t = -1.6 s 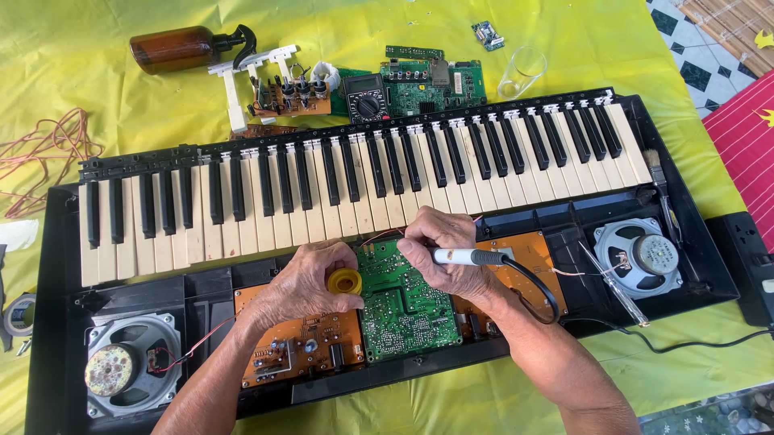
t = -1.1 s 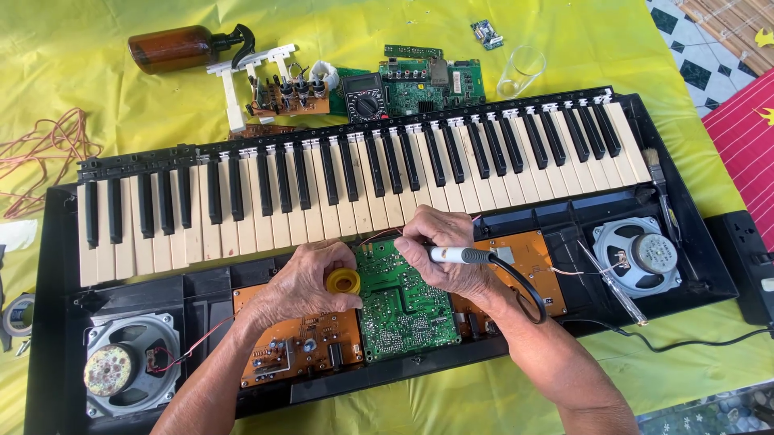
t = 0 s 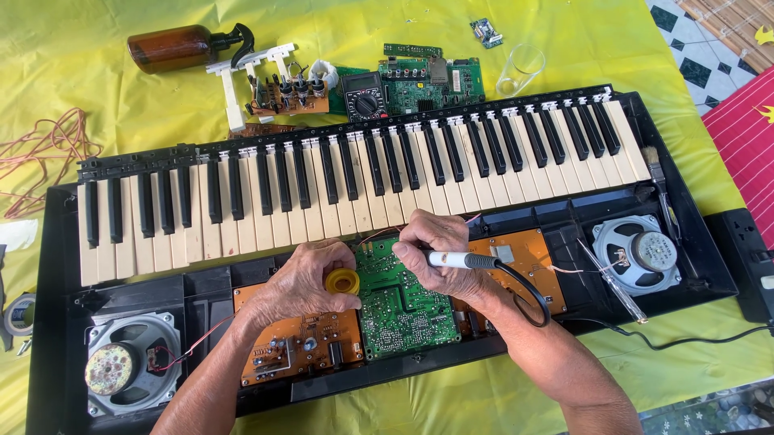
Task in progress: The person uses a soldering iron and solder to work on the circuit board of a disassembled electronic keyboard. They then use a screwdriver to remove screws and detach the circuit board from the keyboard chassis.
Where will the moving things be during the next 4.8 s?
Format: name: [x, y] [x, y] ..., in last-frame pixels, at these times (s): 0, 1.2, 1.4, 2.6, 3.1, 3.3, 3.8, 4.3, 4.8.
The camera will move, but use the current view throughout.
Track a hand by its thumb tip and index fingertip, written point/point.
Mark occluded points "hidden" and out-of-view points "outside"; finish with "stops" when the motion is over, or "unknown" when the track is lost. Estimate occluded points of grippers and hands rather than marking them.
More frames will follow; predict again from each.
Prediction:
right hand: [395, 241]/[407, 255] [393, 246]/[405, 257] [394, 247]/[406, 258] [390, 252]/[404, 263] [394, 250]/[407, 261] [395, 248]/[409, 260] [393, 251]/[407, 262] [393, 254]/[403, 267] [387, 258]/[401, 269]

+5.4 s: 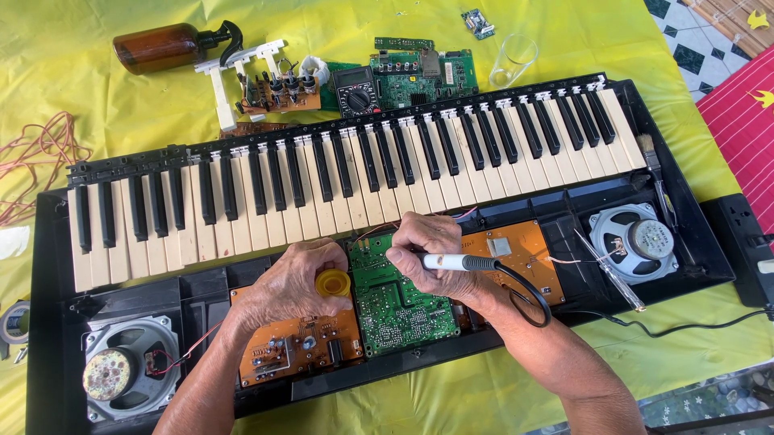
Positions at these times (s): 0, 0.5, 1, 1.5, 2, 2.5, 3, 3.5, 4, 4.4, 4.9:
white and gray soldering iron: [439, 261] [439, 261] [436, 261] [437, 262] [433, 267] [433, 268] [431, 272] [433, 268] [430, 268] [430, 273] [428, 274]
yellow solder spool: [331, 283] [331, 281] [330, 282] [329, 280] [325, 283] [323, 287] [318, 285] [318, 281] [316, 284] [311, 285] [307, 282]
left hand: [343, 305]/[339, 276] [344, 305]/[338, 275] [343, 305]/[338, 275] [341, 304]/[337, 274] [338, 306]/[333, 277] [334, 311]/[332, 283] [328, 310]/[325, 282] [331, 306]/[326, 276] [328, 308]/[325, 279] [324, 310]/[319, 282] [319, 305]/[314, 279]
right hand: [390, 248]/[402, 258] [390, 247]/[402, 258] [387, 247]/[399, 258] [387, 250]/[399, 259] [384, 253]/[394, 265] [380, 257]/[395, 269] [381, 260]/[394, 272] [382, 256]/[395, 266] [378, 259]/[391, 266] [376, 266]/[388, 271] [375, 266]/[385, 272]

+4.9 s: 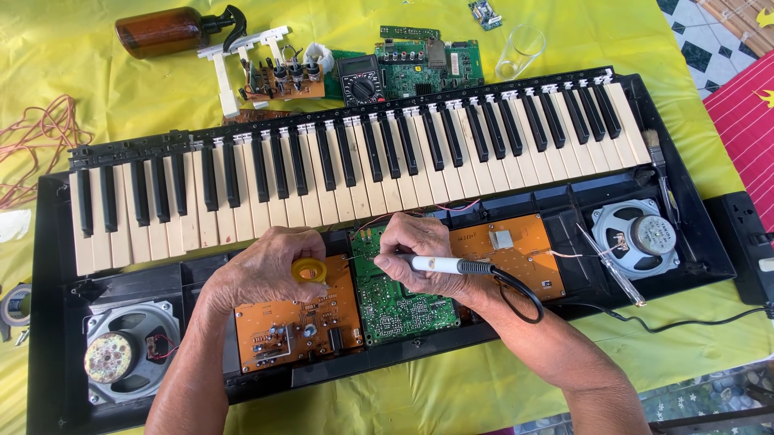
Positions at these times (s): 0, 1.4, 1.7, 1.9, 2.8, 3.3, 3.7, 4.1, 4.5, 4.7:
white and gray soldering iron: [429, 263] [426, 263] [422, 265] [423, 264] [434, 254] [432, 253] [434, 253] [436, 252] [437, 248] [433, 256]
left hand: [320, 294]/[315, 267] [314, 289]/[311, 265] [310, 293]/[306, 270] [312, 289]/[309, 265] [325, 287]/[320, 259] [327, 280]/[321, 253] [328, 282]/[323, 255] [333, 286]/[331, 259] stops
right hand: [377, 255]/[387, 261] [372, 257]/[378, 253] [369, 260]/[374, 256] [369, 259]/[377, 257] [381, 239]/[389, 244] [379, 240]/[386, 240] [381, 240]/[388, 242] [383, 237]/[391, 243] [385, 234]/[394, 244] [382, 242]/[395, 251]

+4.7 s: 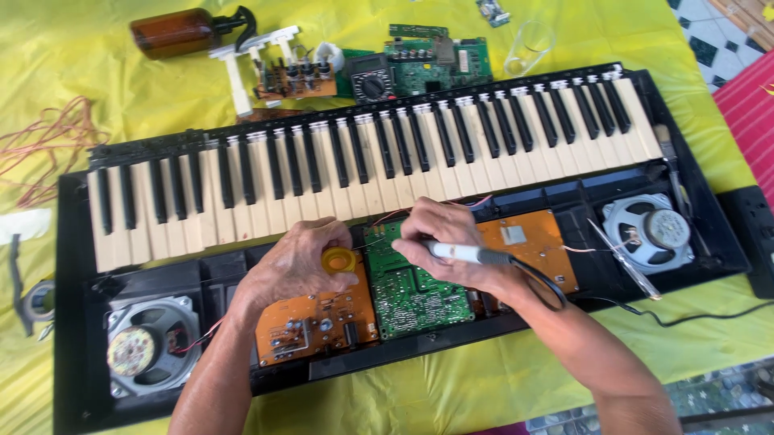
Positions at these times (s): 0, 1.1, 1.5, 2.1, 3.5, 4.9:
white and gray soldering iron: [449, 250] [503, 284] [477, 288] [478, 282] [490, 264] [483, 277]
right hand: [398, 237]/[411, 246] [483, 260]/[482, 254] [452, 281]/[447, 266] [456, 275]/[451, 268] [471, 268]/[463, 260] [455, 276]/[456, 257]

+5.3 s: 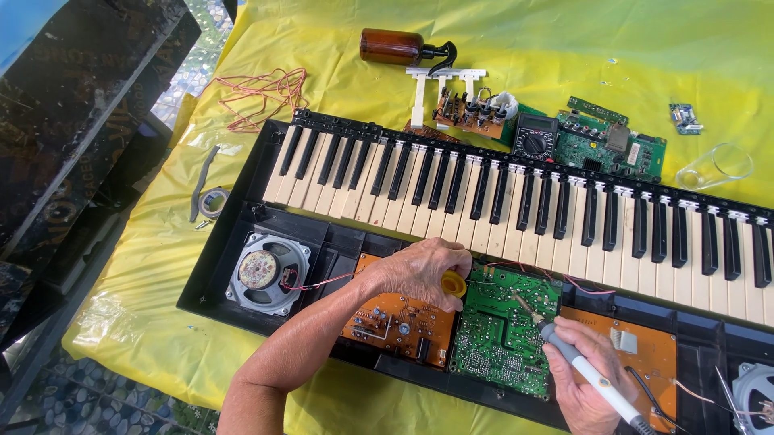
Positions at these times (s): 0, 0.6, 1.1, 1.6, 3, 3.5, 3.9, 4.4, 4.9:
white and gray soldering iron: [577, 359] [577, 361] [580, 361] [578, 362] [575, 362] [575, 360] [567, 369] [555, 363] [552, 374]
yellow solder spool: [452, 284] [452, 286] [452, 285] [451, 286] [454, 285] [458, 289] [447, 301] [454, 308] [458, 311]
left hand: [452, 305]/[454, 282] [454, 308]/[455, 282] [454, 309]/[453, 282] [453, 309]/[455, 282] [455, 307]/[457, 283] [459, 310]/[467, 282] [454, 321]/[452, 287] [465, 324]/[456, 291] [469, 325]/[463, 293]
right hand: [543, 343]/[561, 332] [545, 343]/[561, 333] [548, 342]/[566, 330] [547, 342]/[565, 332] [544, 344]/[559, 334] [542, 345]/[557, 331] [536, 352]/[550, 336] [523, 345]/[539, 330] [525, 350]/[537, 338]

